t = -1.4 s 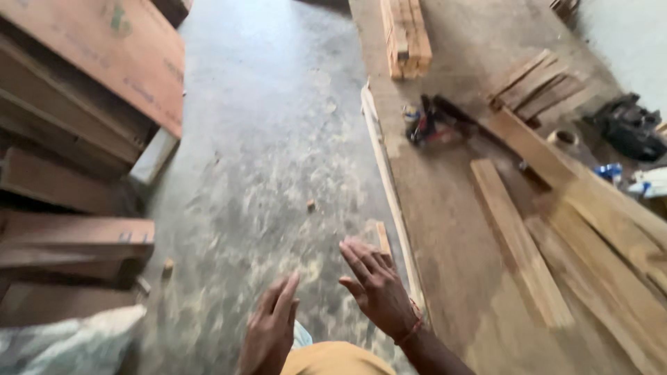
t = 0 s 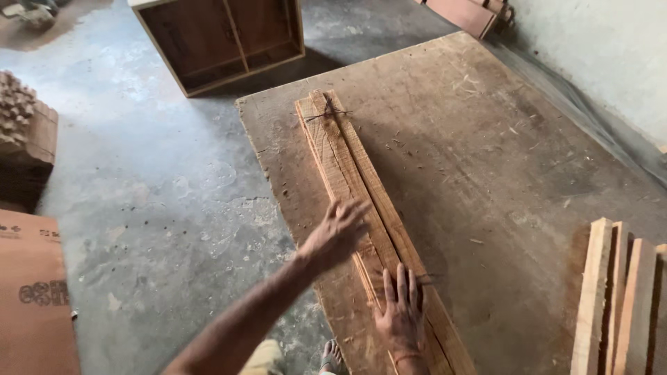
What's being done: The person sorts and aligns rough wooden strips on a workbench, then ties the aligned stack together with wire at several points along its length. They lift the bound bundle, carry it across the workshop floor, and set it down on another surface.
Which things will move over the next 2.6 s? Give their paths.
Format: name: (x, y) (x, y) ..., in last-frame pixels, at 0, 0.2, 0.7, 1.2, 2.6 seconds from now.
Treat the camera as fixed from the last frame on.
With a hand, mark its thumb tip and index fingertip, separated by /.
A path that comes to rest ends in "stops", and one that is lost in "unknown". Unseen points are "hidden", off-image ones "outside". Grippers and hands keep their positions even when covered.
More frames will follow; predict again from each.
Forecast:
wire-tied bundle of wooden strips: (373, 234) (373, 234) (358, 228) (347, 225) (347, 232)
left hand: (365, 238)/(372, 223) (346, 170)/(354, 150) (337, 138)/(335, 122) (334, 132)/(331, 124) (335, 132)/(323, 128)
right hand: (371, 304)/(387, 270) (372, 305)/(388, 273) (392, 292)/(406, 281) (407, 298)/(421, 294) (415, 315)/(428, 325)

